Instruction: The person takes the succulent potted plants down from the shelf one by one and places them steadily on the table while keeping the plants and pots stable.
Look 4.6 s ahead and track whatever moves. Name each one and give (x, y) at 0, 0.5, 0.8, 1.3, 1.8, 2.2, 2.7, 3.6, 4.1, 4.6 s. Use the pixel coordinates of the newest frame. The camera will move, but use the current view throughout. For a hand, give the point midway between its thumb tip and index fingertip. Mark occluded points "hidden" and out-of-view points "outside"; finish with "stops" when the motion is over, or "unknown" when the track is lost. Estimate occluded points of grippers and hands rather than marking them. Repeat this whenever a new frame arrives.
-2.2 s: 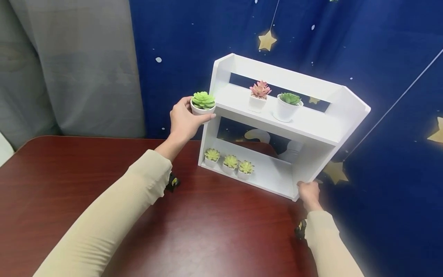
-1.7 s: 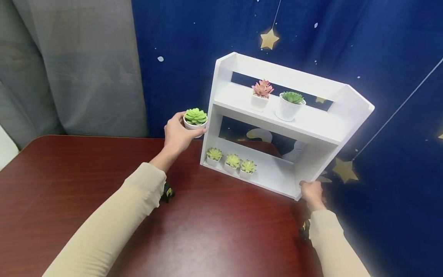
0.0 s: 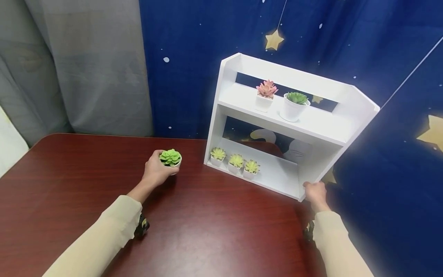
bright green succulent in round white pot: (170, 161) (160, 163) (154, 162) (144, 163) stops
left hand: (166, 160) (157, 163) (150, 161) (139, 162) (138, 164) (139, 162) (146, 136) (221, 122) (246, 106) (255, 100)

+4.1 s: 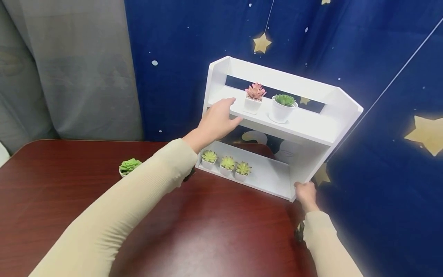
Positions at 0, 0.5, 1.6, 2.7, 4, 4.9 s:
pink succulent in square white pot: (254, 98) (254, 98) (254, 97) (241, 99) (202, 132) (183, 149)
left hand: (235, 108) (244, 103) (249, 100) (237, 102) (198, 134) (180, 151)

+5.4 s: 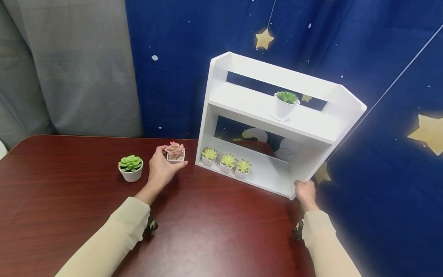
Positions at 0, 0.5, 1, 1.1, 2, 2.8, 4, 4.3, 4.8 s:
pink succulent in square white pot: (175, 154) (167, 161) (165, 165) (165, 166) (165, 166) (169, 164) stops
left hand: (172, 155) (164, 162) (161, 167) (161, 168) (162, 165) (200, 137) (258, 112) (269, 109) (273, 102)

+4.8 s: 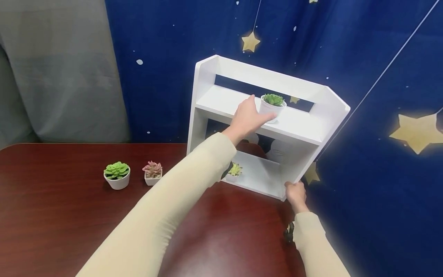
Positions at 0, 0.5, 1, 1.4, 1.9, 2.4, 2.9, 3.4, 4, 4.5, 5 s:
dark green succulent in round white pot: (272, 107) (272, 107) (272, 106) (270, 108) (262, 113) (232, 124) (211, 135) (197, 149) (190, 162) (187, 169) (182, 171)
left hand: (260, 104) (264, 106) (265, 108) (264, 111) (257, 119) (226, 127) (205, 139) (194, 151) (184, 164) (180, 172) (174, 176)

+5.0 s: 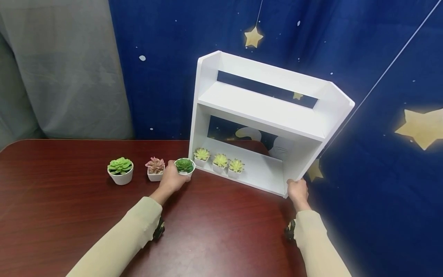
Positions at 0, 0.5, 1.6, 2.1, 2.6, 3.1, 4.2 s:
dark green succulent in round white pot: (184, 168) (182, 167) hidden (176, 162) stops
left hand: (177, 172) (175, 170) (191, 151) (207, 155) (202, 155) (200, 154) (204, 156)

